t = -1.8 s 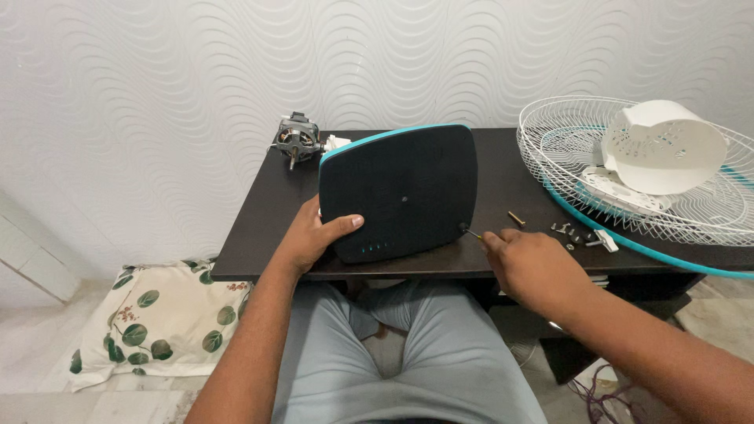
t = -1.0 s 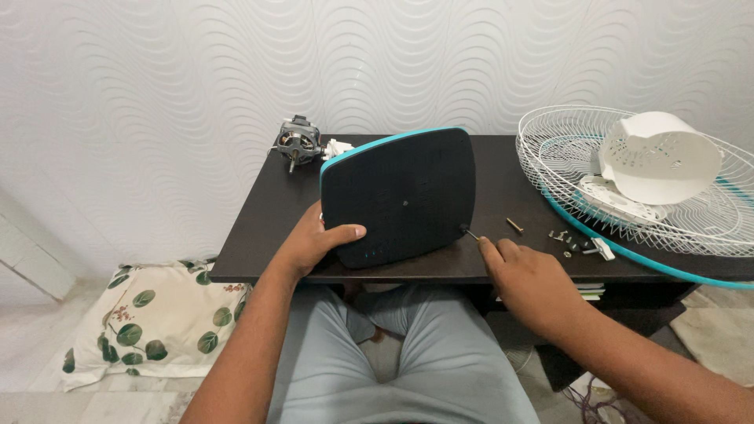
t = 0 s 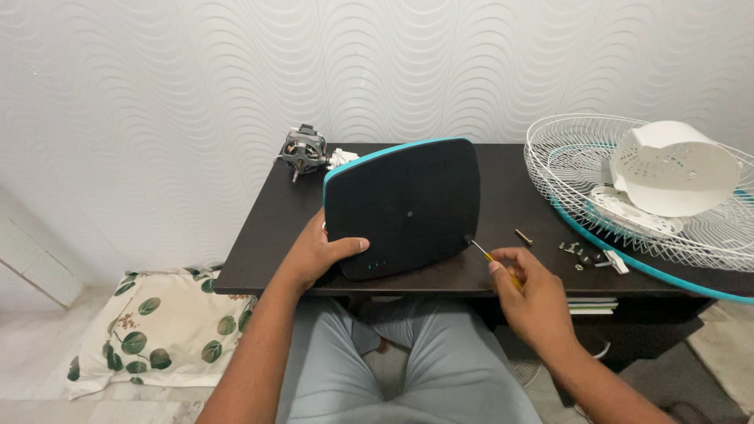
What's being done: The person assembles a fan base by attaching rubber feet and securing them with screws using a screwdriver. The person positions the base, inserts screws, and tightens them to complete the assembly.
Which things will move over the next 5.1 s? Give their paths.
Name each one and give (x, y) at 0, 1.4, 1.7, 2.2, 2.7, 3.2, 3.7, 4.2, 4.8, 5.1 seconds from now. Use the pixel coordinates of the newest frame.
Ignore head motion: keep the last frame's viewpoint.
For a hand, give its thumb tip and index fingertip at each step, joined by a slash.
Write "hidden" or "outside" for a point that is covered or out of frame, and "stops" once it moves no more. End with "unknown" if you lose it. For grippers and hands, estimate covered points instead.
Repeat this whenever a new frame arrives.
black and teal fan base: (404, 210) (289, 209) (289, 209) (402, 244) (400, 216) stops
yellow-handled screwdriver: (497, 265) (493, 262) (491, 264) (479, 273) (481, 278) (480, 274) (478, 273) (463, 259) (466, 262) (459, 259)
left hand: (366, 245)/(354, 199) (153, 307)/(198, 226) (214, 303)/(265, 242) (441, 199)/(440, 143) (429, 192)/(411, 161) stops
right hand: (495, 267)/(497, 260) (497, 271)/(499, 261) (494, 275)/(504, 266) (473, 279)/(478, 264) (475, 282)/(481, 267) (473, 279)/(477, 265) (472, 278)/(476, 263) (470, 284)/(473, 263) (471, 266)/(470, 262) (468, 262)/(458, 267)

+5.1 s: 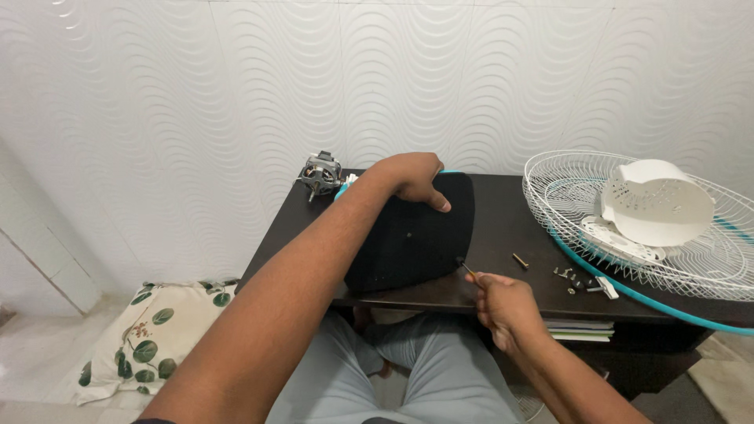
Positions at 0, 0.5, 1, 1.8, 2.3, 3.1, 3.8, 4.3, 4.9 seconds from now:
black and teal fan base: (413, 234) (412, 234) (409, 227) (409, 227) (409, 227) (406, 224) (409, 223) (417, 216) (421, 219)
yellow-handled screwdriver: (471, 273) (485, 285) (609, 310) (575, 277) (581, 271) (479, 260) (496, 256) (493, 259) (491, 260)
black rubber foot with screw: (591, 283) (591, 283) (591, 283) hidden hidden (456, 250) (472, 257) stops
left hand: (444, 212)/(431, 184) (443, 211)/(427, 178) (411, 193)/(398, 151) (314, 247)/(299, 234) (324, 245)/(308, 229) (331, 243)/(338, 233) (361, 253)/(364, 242) (377, 254)/(374, 246) (378, 256)/(377, 247)
right hand: (480, 276)/(470, 281) (497, 291)/(481, 291) (594, 309)/(593, 321) (585, 284)/(579, 277) (570, 273)/(574, 263) (466, 252)/(459, 253) (483, 253)/(469, 255) (480, 259)/(469, 257) (478, 258)/(466, 259)

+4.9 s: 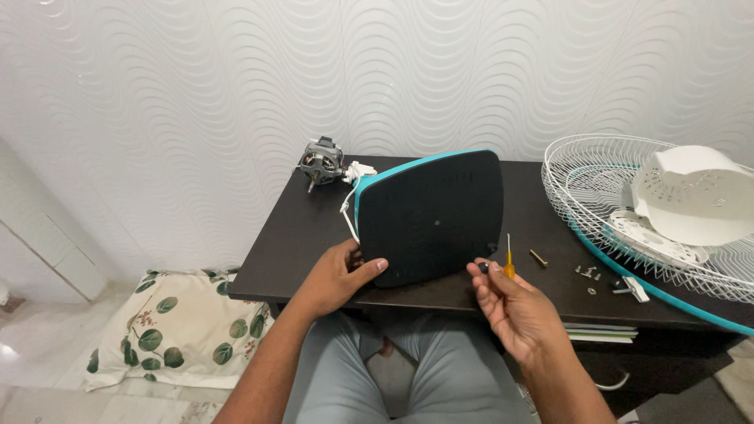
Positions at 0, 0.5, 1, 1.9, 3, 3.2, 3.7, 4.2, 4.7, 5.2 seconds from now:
yellow-handled screwdriver: (509, 266) (478, 261) (405, 284) (407, 279) (417, 273) (424, 278) (433, 306) (431, 304) (423, 304) (419, 294)
black rubber foot with screw: (484, 267) (457, 272) (384, 278) (392, 281) stops
left hand: (383, 263)/(382, 250) (377, 269)/(377, 243) (377, 265)/(384, 246) (378, 274)/(386, 252) (388, 286)/(384, 242) stops
right hand: (494, 263)/(481, 264) (464, 273)/(453, 268) (397, 292)/(399, 285) (397, 286)/(402, 280) (407, 282)/(409, 275) (439, 281)/(422, 281) (428, 311)/(431, 294) (429, 313)/(429, 296) (423, 317)/(423, 296) (426, 294)/(434, 295)

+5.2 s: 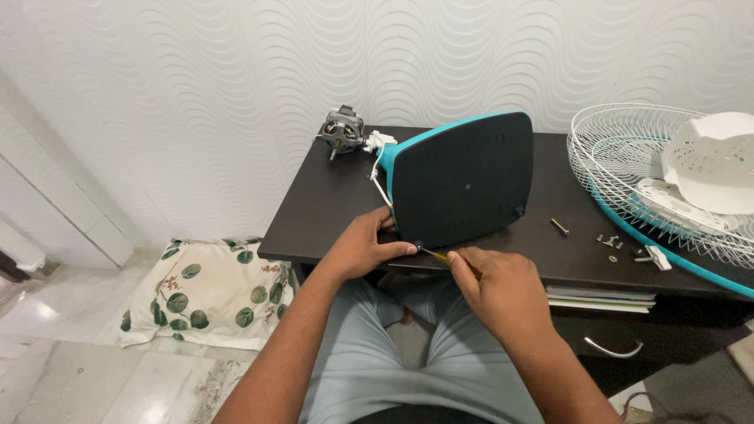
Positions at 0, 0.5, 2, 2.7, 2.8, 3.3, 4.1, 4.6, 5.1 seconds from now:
right hand: (451, 258)/(458, 260) (454, 268)/(464, 261) (454, 264)/(459, 272) (446, 272)/(454, 270) (446, 270)/(452, 255) (443, 272)/(452, 269) (443, 282)/(447, 265) (442, 264)/(429, 272) (438, 286)/(440, 265)

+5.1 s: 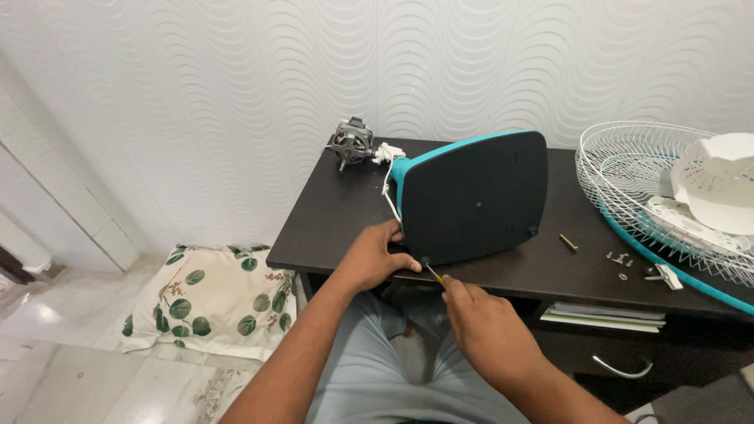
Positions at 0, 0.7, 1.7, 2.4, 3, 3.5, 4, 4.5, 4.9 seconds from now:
left hand: (417, 269)/(414, 233) (420, 269)/(415, 230) (417, 269)/(413, 235) (416, 271)/(413, 239) (416, 269)/(414, 232) (415, 270)/(407, 238) (433, 249)/(414, 242) (436, 235)/(408, 241) (437, 238)/(409, 237)
right hand: (445, 299)/(447, 278) (450, 305)/(455, 276) (457, 314)/(446, 274) (459, 305)/(442, 271) (463, 302)/(445, 269) (445, 278)/(432, 280) (446, 301)/(446, 283) (441, 285)/(435, 288) (448, 306)/(448, 278)

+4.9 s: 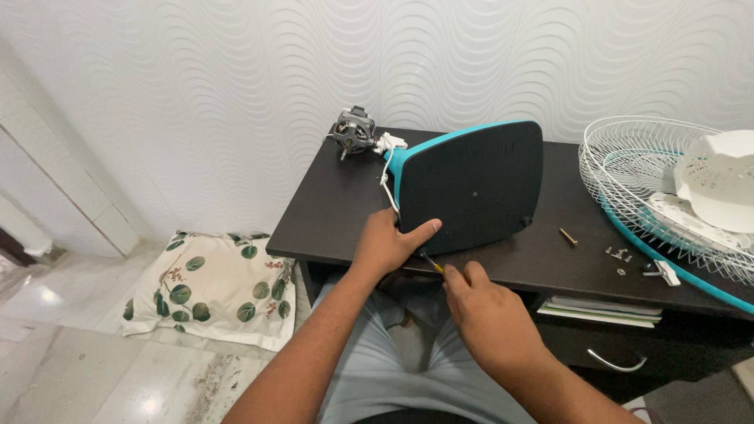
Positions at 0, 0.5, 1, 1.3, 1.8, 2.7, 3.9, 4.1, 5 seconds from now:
black and teal fan base: (469, 188) (465, 186) (464, 186) (464, 183) (464, 183) (465, 183) (461, 183) (464, 187) (445, 190)
yellow-handled screwdriver: (438, 269) (435, 260) (435, 263) (444, 267) (435, 259) (452, 265) (432, 259) (436, 269) (567, 239)
left hand: (439, 226)/(411, 225) (435, 221)/(413, 213) (435, 224)/(412, 223) (436, 219)/(412, 213) (436, 219)/(414, 214) (438, 218)/(413, 211) (433, 220)/(409, 213) (432, 224)/(412, 222) (403, 219)/(386, 204)
right hand: (449, 295)/(450, 267) (441, 261)/(432, 272) (452, 293)/(443, 264) (444, 267)/(446, 266) (447, 280)/(449, 265) (448, 269)/(453, 259) (442, 259)/(435, 258) (441, 268)/(432, 271) (563, 244)/(575, 237)

